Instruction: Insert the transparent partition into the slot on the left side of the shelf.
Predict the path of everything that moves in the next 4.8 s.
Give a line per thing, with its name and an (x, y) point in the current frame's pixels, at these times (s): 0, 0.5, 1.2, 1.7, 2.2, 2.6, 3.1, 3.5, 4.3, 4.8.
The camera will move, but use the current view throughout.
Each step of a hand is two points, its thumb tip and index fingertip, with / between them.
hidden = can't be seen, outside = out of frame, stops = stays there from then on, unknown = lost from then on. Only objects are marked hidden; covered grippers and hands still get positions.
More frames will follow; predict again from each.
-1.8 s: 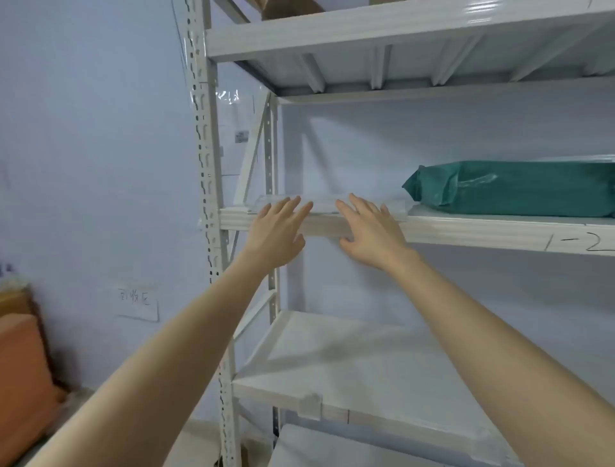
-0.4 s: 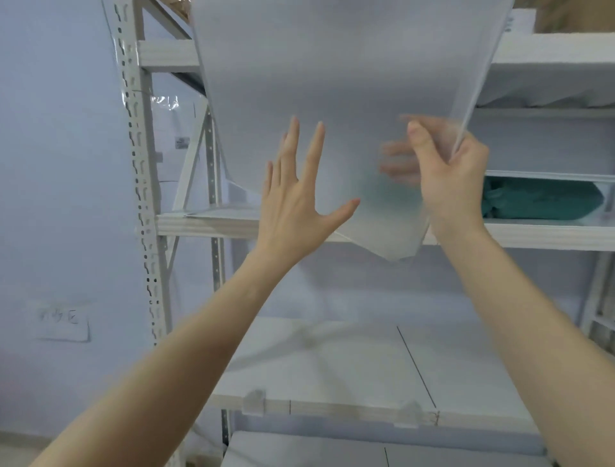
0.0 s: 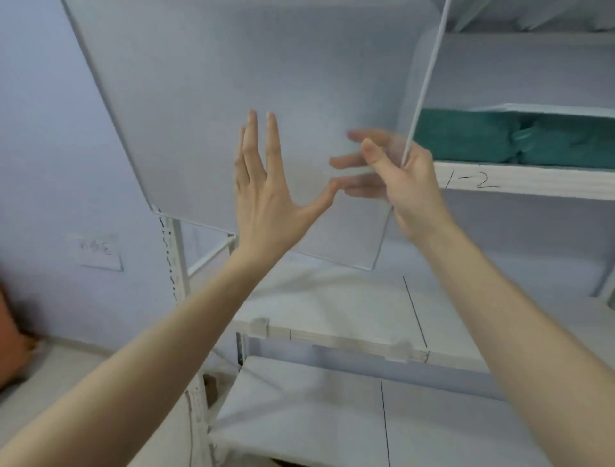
transparent plastic partition: (264, 106) (257, 251) (249, 240) (257, 242) (261, 241) (271, 239) (269, 240) (267, 241) stops
left hand: (336, 178)/(269, 119) (302, 273)/(250, 234) (282, 248)/(252, 228) (262, 263)/(263, 232) (256, 252)/(261, 231) (265, 249)/(263, 243) (260, 248)/(260, 244) (259, 261)/(254, 263) (257, 263)/(256, 265) (257, 265)/(256, 268)
right hand: (360, 138)/(346, 134) (306, 258)/(295, 256) (263, 256)/(259, 240) (247, 282)/(252, 282) (251, 279)/(255, 270) (257, 273)/(258, 272) (257, 274)/(258, 272) (254, 278)/(256, 281) (258, 283)/(258, 280) (257, 285)/(255, 287)

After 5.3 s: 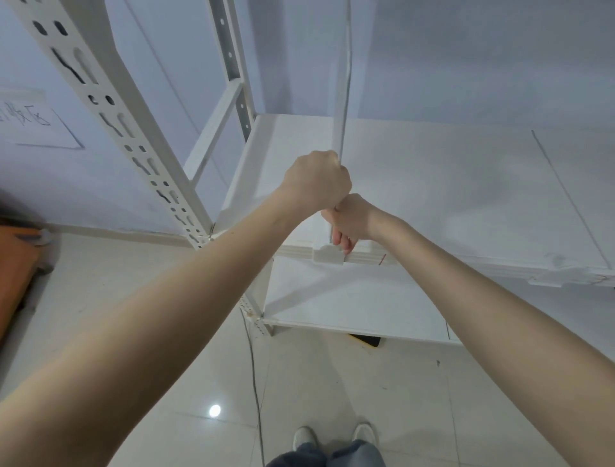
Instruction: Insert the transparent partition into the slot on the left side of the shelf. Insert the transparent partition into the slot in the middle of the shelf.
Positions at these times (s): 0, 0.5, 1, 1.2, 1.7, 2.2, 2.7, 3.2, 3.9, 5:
left hand: (333, 164)/(330, 177) (360, 135)/(323, 115) unknown
right hand: (327, 210)/(324, 215) (332, 180)/(365, 106) unknown

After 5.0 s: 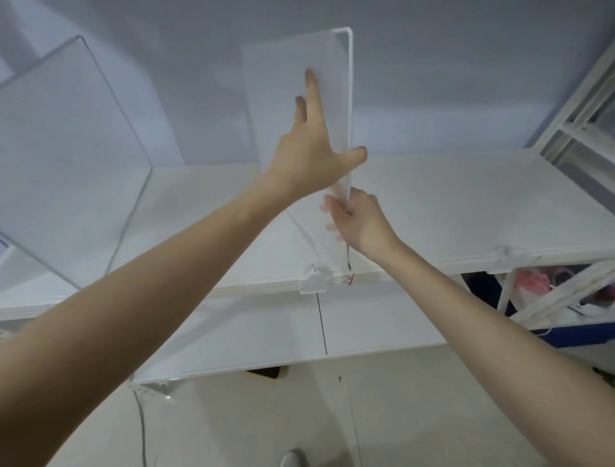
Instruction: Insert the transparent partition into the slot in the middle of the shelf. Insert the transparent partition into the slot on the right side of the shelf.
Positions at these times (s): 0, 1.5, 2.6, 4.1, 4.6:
transparent plastic partition: (303, 140) (317, 161) (314, 164) (313, 169) (313, 169)
left hand: (365, 148)/(309, 70) (332, 187)/(316, 127) (313, 205)/(311, 197) unknown
right hand: (329, 197)/(328, 208) (319, 223)/(314, 206) (317, 237)/(314, 246) unknown

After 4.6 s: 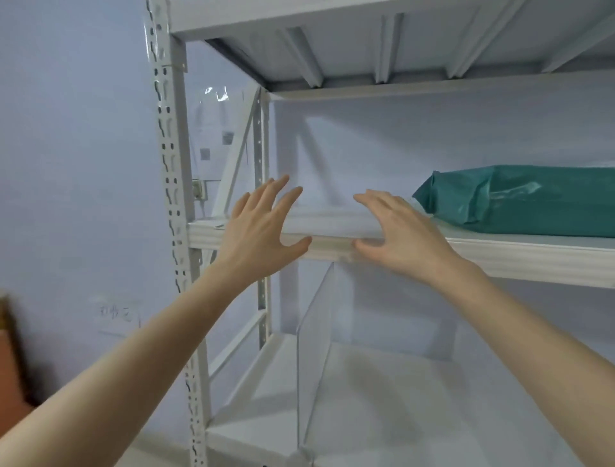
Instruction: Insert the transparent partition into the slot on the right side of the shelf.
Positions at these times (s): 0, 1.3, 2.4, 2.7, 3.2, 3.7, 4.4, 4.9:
transparent plastic partition: (327, 223) (434, 114) hidden outside outside outside outside outside
left hand: (308, 237)/(298, 185) (396, 130)/(392, 25) unknown
right hand: (355, 238)/(354, 189) (558, 132)/(592, 175) unknown

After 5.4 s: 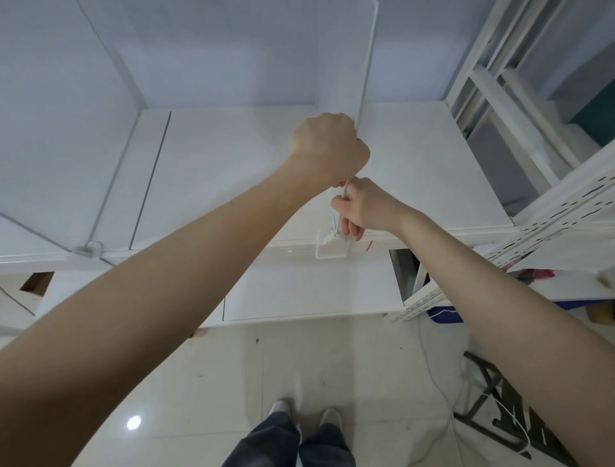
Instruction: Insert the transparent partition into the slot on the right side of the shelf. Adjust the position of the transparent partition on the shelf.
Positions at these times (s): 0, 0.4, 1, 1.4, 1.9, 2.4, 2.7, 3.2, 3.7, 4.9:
transparent plastic partition: (344, 96) (347, 101) (343, 106) (352, 107) (333, 121) (338, 130) (335, 149) (335, 157) (337, 162) (361, 151)
white plastic slot clip: (332, 245) (332, 245) (332, 245) (332, 245) (332, 245) (332, 245) (332, 245) (333, 247) (337, 247) (358, 245)
left hand: (343, 143)/(343, 158) (346, 150)/(347, 165) (344, 167)/(339, 182) (340, 166)/(341, 179) (338, 179)/(331, 197) (356, 193)/(331, 226) (322, 231)/(322, 270) (332, 234)/(331, 250) (332, 232)/(333, 251) (352, 230)/(352, 248)
right hand: (336, 199)/(334, 197) (338, 201)/(337, 199) (327, 198)/(334, 217) (339, 204)/(346, 228) (341, 217)/(339, 229) (330, 224)/(335, 209) (350, 243)/(345, 265) (339, 233)/(331, 249) (346, 233)/(336, 248) (365, 234)/(356, 247)

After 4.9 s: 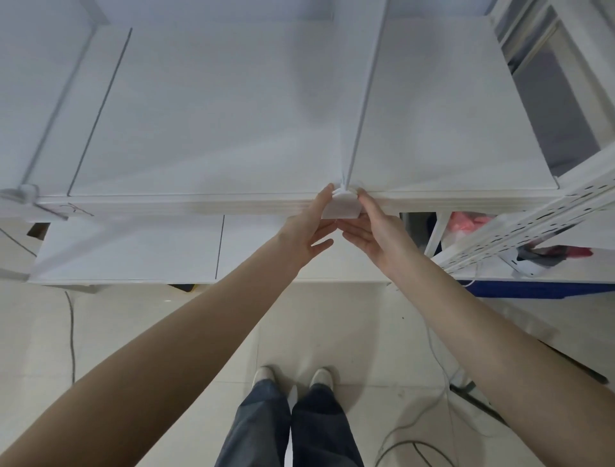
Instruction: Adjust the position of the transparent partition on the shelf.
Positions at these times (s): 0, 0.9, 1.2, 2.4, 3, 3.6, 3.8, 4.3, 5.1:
transparent plastic partition: (34, 72) (34, 72) (34, 72) (53, 80) (88, 87) (106, 82) (111, 70) (158, 47) (158, 47)
transparent plastic partition: (357, 77) (276, 45) (276, 45) (276, 45) (276, 45) (276, 45) (276, 45) hidden hidden
white plastic slot clip: (17, 195) (17, 195) (17, 195) (36, 208) (61, 208) stops
white plastic slot clip: (342, 205) (298, 213) (298, 213) hidden hidden hidden hidden hidden hidden
left hand: (337, 186)/(339, 210) outside/(16, 246) outside (15, 189)/(58, 216) (42, 188)/(76, 215) (40, 187)/(76, 215) (29, 186)/(74, 212) outside outside
right hand: (355, 191)/(344, 208) outside/(27, 245) outside/(25, 237) (32, 193)/(43, 212) (61, 193)/(66, 213) (67, 194)/(69, 212) (56, 194)/(71, 219) outside outside

